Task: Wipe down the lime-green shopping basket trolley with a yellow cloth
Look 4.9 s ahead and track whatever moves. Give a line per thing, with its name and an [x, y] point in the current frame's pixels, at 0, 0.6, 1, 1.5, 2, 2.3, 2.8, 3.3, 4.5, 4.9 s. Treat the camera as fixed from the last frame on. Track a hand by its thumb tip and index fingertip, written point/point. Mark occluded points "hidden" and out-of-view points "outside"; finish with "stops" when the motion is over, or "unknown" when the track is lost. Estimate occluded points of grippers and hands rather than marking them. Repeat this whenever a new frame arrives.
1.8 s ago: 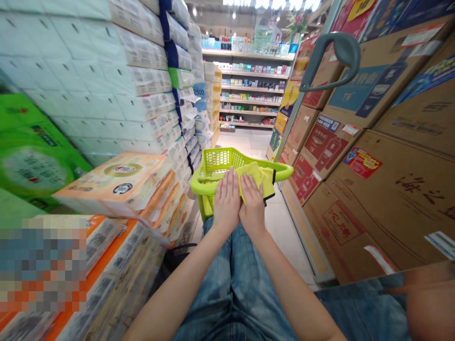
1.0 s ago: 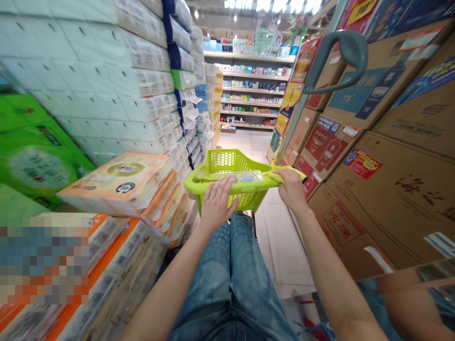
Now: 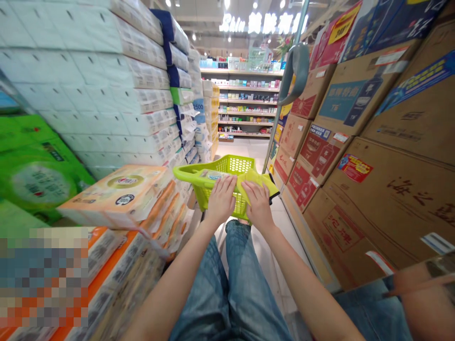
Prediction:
yellow cloth with black trim: [259, 186] [255, 189] [263, 189] [250, 192] [268, 183] [254, 191] [266, 187] [252, 191] [265, 185] [252, 189]
right hand: [251, 201]/[241, 183] [244, 206]/[240, 182] [258, 205]/[257, 183] [239, 210]/[239, 190] [266, 203]/[268, 179] [242, 206]/[243, 185] [262, 207]/[263, 184] [243, 209]/[237, 188] [263, 203]/[262, 178] [238, 204]/[235, 184]

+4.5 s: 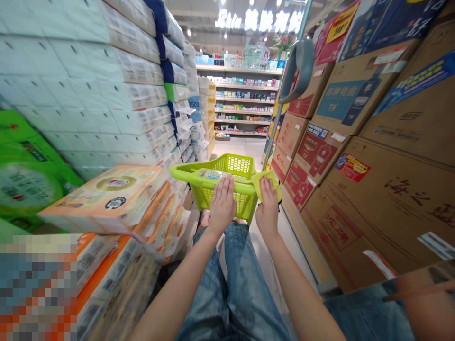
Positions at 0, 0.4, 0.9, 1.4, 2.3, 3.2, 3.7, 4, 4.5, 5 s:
yellow cloth with black trim: [266, 186] [252, 190] [265, 188] [263, 194] [265, 191] [265, 186] [256, 195] [263, 189] [257, 196] [255, 195]
right hand: [264, 205]/[263, 179] [238, 206]/[234, 185] [254, 202]/[260, 181] [255, 210]/[255, 188] [262, 209]/[260, 189] [262, 204]/[267, 180] [247, 211]/[243, 190] [256, 207]/[258, 184] [247, 215]/[245, 191] [240, 209]/[242, 187]

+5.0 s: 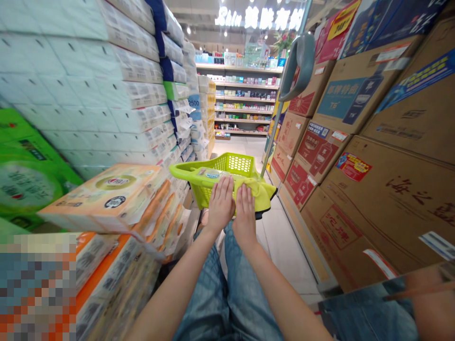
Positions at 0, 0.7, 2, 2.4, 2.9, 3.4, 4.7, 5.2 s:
yellow cloth with black trim: [255, 194] [264, 192] [260, 194] [264, 194] [264, 192] [254, 188] [266, 187] [256, 193]
right hand: [240, 208]/[242, 186] [253, 207]/[258, 184] [249, 211]/[248, 188] [249, 206]/[253, 184] [256, 209]/[257, 185] [238, 204]/[235, 183] [259, 205]/[263, 179] [241, 209]/[238, 186]

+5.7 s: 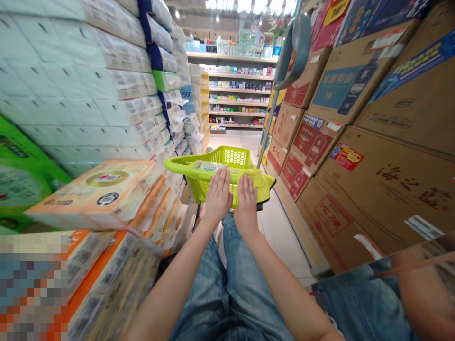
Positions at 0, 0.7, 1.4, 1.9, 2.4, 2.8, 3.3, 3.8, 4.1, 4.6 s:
yellow cloth with black trim: [256, 186] [262, 182] [265, 178] [252, 184] [262, 182] [254, 182] [258, 184] [262, 177] [260, 173] [251, 172]
right hand: [242, 199]/[243, 175] [250, 197]/[253, 172] [259, 197]/[262, 171] [237, 202]/[234, 178] [251, 196]/[255, 172] [240, 198]/[234, 175] [241, 194]/[245, 172] [256, 194]/[253, 172] [265, 180]/[253, 171] [256, 173]/[245, 168]

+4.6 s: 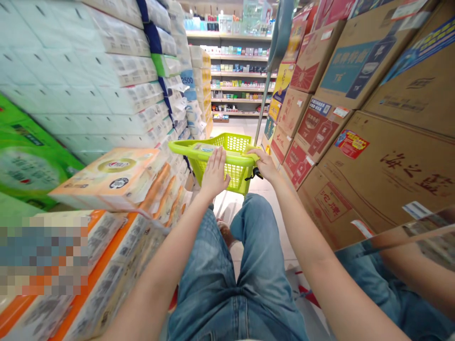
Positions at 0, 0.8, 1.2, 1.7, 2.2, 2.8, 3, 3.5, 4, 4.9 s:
lime-green shopping basket trolley: [223, 162] [230, 157] [233, 154] [238, 161] [232, 167] [225, 166] [226, 166] [225, 166] [224, 166] [221, 168]
yellow cloth with black trim: [252, 159] [251, 152] [248, 150] [222, 156] [239, 169] [238, 167] [235, 169] [236, 168] [173, 47] [186, 137]
left hand: [228, 174]/[226, 150] [237, 154]/[222, 139] [227, 142]/[213, 137] [196, 144]/[190, 134] [178, 152]/[177, 140] [170, 149]/[166, 135] [180, 174]/[177, 151] [183, 168]/[204, 167] stops
right hand: [256, 160]/[247, 155] [252, 152]/[242, 148] [242, 151]/[232, 145] [229, 161]/[215, 156] [245, 172]/[236, 166] [234, 169]/[232, 168] [232, 174]/[230, 169] [232, 171]/[230, 169] [186, 83]/[153, 66] [194, 149]/[172, 147]

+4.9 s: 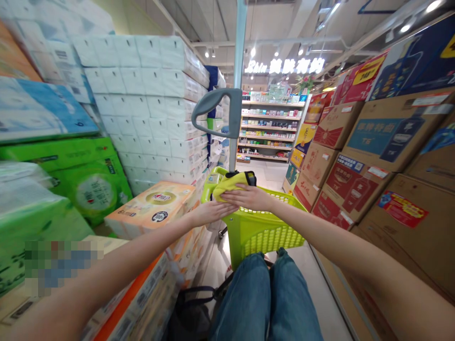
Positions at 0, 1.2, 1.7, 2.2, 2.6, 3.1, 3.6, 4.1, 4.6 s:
yellow cloth with black trim: [233, 187] [236, 162] [233, 178] [231, 148] [233, 182] [234, 159] [233, 149] [233, 158] [233, 170]
right hand: [237, 197]/[222, 195] [240, 179]/[225, 176] [237, 192]/[221, 193] [236, 163]/[214, 160] [233, 194]/[218, 189] [237, 172]/[221, 165] [237, 162]/[220, 153] [237, 171]/[221, 165] [237, 182]/[220, 177]

